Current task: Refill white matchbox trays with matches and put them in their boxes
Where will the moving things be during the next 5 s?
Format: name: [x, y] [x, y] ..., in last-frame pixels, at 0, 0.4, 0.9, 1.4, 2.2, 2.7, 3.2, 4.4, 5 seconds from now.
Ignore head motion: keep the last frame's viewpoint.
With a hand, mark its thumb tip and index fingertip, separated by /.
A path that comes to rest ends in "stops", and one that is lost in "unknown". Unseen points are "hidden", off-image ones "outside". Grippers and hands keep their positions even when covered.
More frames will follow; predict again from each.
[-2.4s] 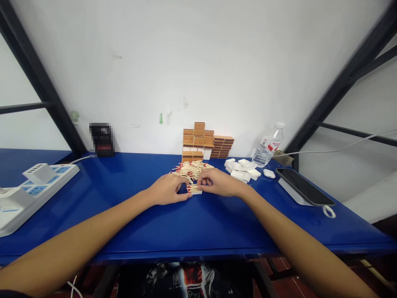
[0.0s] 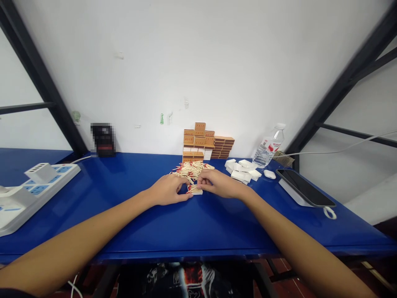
right hand: [198, 187]/[201, 188] [196, 187]/[201, 188] [197, 188]/[199, 189] [198, 189]/[201, 189] [196, 185]/[195, 189] [201, 189]/[201, 190] [194, 188]/[193, 189] [197, 188]/[190, 190] [195, 188]/[188, 192]

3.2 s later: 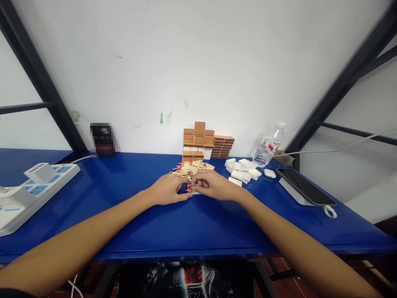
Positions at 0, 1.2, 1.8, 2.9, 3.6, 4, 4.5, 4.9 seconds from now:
right hand: [194, 188]/[193, 189] [196, 187]/[190, 189] [195, 187]/[188, 192] [199, 188]/[201, 189] [200, 184]/[202, 185] [199, 184]/[202, 186] [200, 183]/[203, 184] [201, 179]/[205, 182]

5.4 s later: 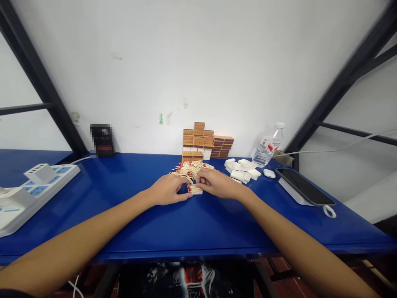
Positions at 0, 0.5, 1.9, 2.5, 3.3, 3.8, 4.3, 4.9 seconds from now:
small bunch of red-tipped matches: hidden hidden hidden [207, 167] [211, 168] [213, 167] [200, 180] [196, 186]
right hand: [198, 185]/[200, 186] [198, 186]/[198, 187] [224, 164]/[226, 166] [208, 168]/[211, 169] [213, 168]/[215, 170] [216, 165]/[218, 168] [201, 183]/[204, 182] [199, 188]/[202, 188]

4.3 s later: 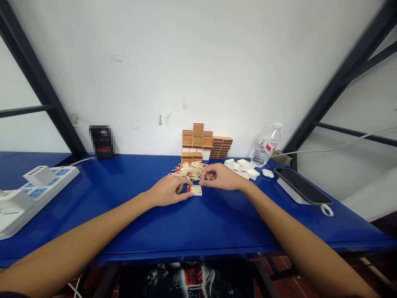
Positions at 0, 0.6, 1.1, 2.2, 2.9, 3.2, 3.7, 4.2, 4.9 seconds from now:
white matchbox tray: [195, 191] [195, 191] [195, 190] [195, 190] [195, 188] [195, 182] [195, 180] [192, 178] [192, 171]
orange-brown matchbox sleeve: [228, 139] [228, 139] [228, 139] [228, 139] [228, 139] [228, 139] [228, 139] [231, 138] [204, 163]
left hand: [192, 195]/[192, 188] [192, 194]/[191, 188] [192, 194]/[192, 188] [193, 192]/[192, 185] [193, 192]/[190, 187] [192, 188]/[188, 184] [192, 185]/[189, 177] [190, 183]/[188, 175] [188, 176]/[187, 167]
right hand: [201, 183]/[204, 183] [198, 188]/[201, 189] [199, 188]/[201, 189] [198, 187]/[194, 190] [211, 169]/[211, 171] [239, 166]/[242, 167] [233, 146]/[234, 151] [234, 135]/[239, 140] [207, 159]/[213, 166]

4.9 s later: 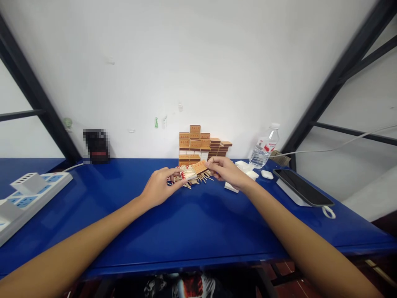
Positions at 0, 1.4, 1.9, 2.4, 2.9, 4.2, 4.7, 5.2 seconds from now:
orange-brown matchbox sleeve: [200, 167] [193, 170] [187, 177] [186, 180] [188, 173] [172, 156] stops
white matchbox tray: hidden hidden hidden hidden hidden [234, 176] [233, 176] [217, 176]
left hand: [185, 181]/[184, 171] [186, 179]/[183, 168] [190, 184]/[187, 169] [191, 191]/[185, 170] [185, 180]/[184, 169] [173, 157]/[169, 154] [163, 162]/[159, 166] [175, 179]/[172, 182]
right hand: [204, 163]/[211, 169] [198, 168]/[200, 173] [191, 173]/[186, 157] [190, 177]/[180, 162] [194, 169]/[185, 171] [230, 148]/[231, 156] [235, 175]/[240, 175] [222, 178]/[227, 185]

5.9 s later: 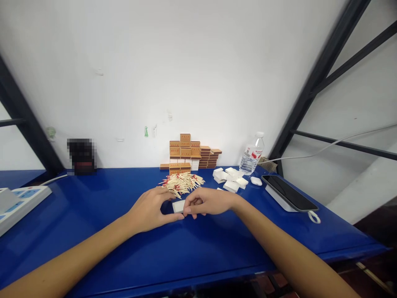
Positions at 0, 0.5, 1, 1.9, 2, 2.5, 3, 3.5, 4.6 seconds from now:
small bunch of red-tipped matches: hidden [197, 179] [196, 180] [192, 186] [188, 190] [180, 203] stops
left hand: [183, 217]/[178, 204] [182, 214]/[184, 202] stops
right hand: [187, 211]/[187, 218] [202, 180]/[202, 178] [197, 181]/[200, 181] [194, 187]/[199, 192] [192, 191]/[196, 195] [184, 206]/[183, 206] [186, 205]/[186, 206] stops

